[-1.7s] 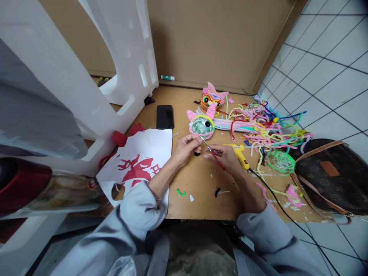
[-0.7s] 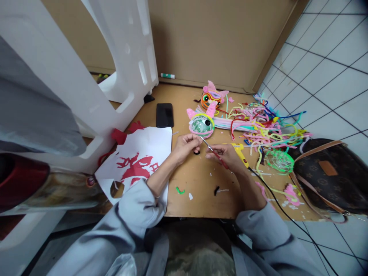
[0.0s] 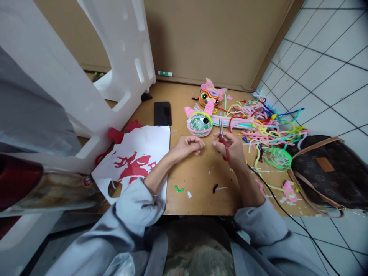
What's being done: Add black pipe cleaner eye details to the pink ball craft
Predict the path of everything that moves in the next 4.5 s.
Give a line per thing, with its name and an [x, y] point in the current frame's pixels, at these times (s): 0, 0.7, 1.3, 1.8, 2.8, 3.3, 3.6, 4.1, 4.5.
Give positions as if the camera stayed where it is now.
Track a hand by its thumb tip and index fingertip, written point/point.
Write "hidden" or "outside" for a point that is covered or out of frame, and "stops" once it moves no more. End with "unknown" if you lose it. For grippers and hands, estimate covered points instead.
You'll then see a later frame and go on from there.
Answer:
red-handled scissors: [223, 141] [220, 142] [219, 142] [222, 141] [221, 141] [214, 149] stops
small white craft piece: [204, 143] [208, 147] [209, 146] [210, 144] [208, 142] [201, 136] [200, 137] stops
left hand: [205, 146]/[202, 147] [208, 147]/[207, 149] [210, 148]/[208, 150] [209, 145]/[206, 147] [210, 144]/[206, 146] [204, 138]/[200, 141] [203, 141]/[199, 143] stops
right hand: [211, 143]/[214, 137] [207, 147]/[211, 140] [207, 148]/[210, 139] [209, 144]/[214, 137] [208, 143]/[213, 138] [205, 154]/[206, 153] [206, 154]/[204, 154] [205, 159]/[206, 156] [204, 159]/[206, 157]

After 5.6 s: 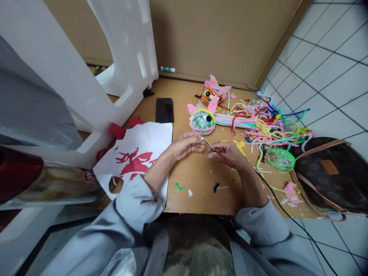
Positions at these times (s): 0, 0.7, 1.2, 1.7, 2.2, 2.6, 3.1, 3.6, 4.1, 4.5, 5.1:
red-handled scissors: [216, 151] [221, 143] [224, 142] [225, 142] [223, 150] [222, 165] [227, 171] [229, 182] stops
small white craft piece: [202, 138] [207, 145] [210, 145] [209, 146] [201, 134] [202, 134] [204, 138] [202, 135] [204, 137] stops
left hand: [204, 141]/[201, 141] [209, 148]/[206, 148] [210, 145]/[208, 146] [212, 148]/[208, 148] [204, 135]/[200, 138] [205, 135]/[200, 138] [208, 138]/[202, 141] [206, 138]/[202, 140] [206, 140]/[203, 142] stops
right hand: [206, 157]/[210, 157] [208, 148]/[211, 140] [210, 146]/[214, 140] [209, 148]/[214, 141] [210, 155]/[212, 146] [222, 172]/[222, 167] [229, 173]/[227, 167] [217, 137]/[209, 134] [209, 139]/[205, 138] stops

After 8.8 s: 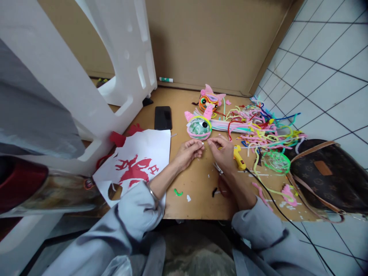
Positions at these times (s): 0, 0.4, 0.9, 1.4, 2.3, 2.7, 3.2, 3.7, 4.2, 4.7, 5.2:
red-handled scissors: [223, 178] [223, 178] [223, 178] [223, 178] [226, 181] [226, 179] [211, 144] [214, 151] stops
small white craft piece: [203, 143] [205, 143] [206, 146] [207, 146] [203, 143] [200, 142] [196, 138] [199, 140] stops
left hand: [205, 144]/[201, 146] [206, 144]/[203, 149] [207, 147]/[204, 151] [206, 144]/[204, 150] [205, 145]/[201, 147] [204, 143]/[200, 145] [199, 138]/[195, 142] [201, 142]/[196, 144] stops
right hand: [210, 141]/[207, 142] [209, 143]/[207, 145] [206, 145]/[207, 148] [208, 144]/[209, 149] [220, 167]/[221, 170] [223, 182]/[220, 176] [208, 146]/[204, 138] [206, 156]/[203, 153] [208, 157]/[203, 153] stops

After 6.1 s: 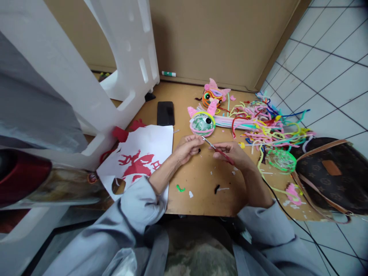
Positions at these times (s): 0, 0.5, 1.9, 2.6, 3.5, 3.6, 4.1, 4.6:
small white craft piece: [203, 138] [203, 138] [203, 138] [203, 137] [203, 138] [203, 138] [200, 136] [196, 132]
left hand: [206, 142]/[200, 144] [205, 141]/[201, 144] [205, 141]/[201, 143] [205, 140]/[200, 143] [205, 141]/[201, 143] [205, 141]/[201, 143] [202, 138]/[198, 140] [197, 134]/[195, 136]
right hand: [211, 156]/[207, 151] [211, 157]/[207, 151] [211, 157]/[207, 152] [210, 156]/[207, 152] [210, 156]/[207, 152] [211, 156]/[208, 153] [213, 154]/[216, 148] [214, 158]/[218, 153]

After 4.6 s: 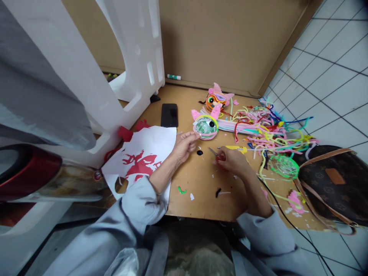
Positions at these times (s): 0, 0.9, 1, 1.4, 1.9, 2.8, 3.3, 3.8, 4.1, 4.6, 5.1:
red-handled scissors: [219, 156] [216, 169] stops
small white craft piece: [200, 135] [214, 149] [214, 149] [214, 149] [213, 149] [207, 143] stops
yellow hot glue gun: [240, 150] [240, 150] [240, 150] [240, 150] [240, 150] [238, 150] [239, 141] [237, 142] stops
left hand: [201, 137]/[198, 138] [216, 149]/[212, 152] [215, 149]/[213, 152] [217, 151]/[211, 153] [217, 150]/[211, 153] [210, 144]/[205, 146] stops
right hand: [216, 161]/[219, 156] [215, 149]/[214, 152] [216, 149]/[215, 151] [215, 149]/[216, 153] [214, 149]/[214, 152] [235, 153]/[242, 154] [232, 146]/[240, 146] [233, 146]/[238, 147] stops

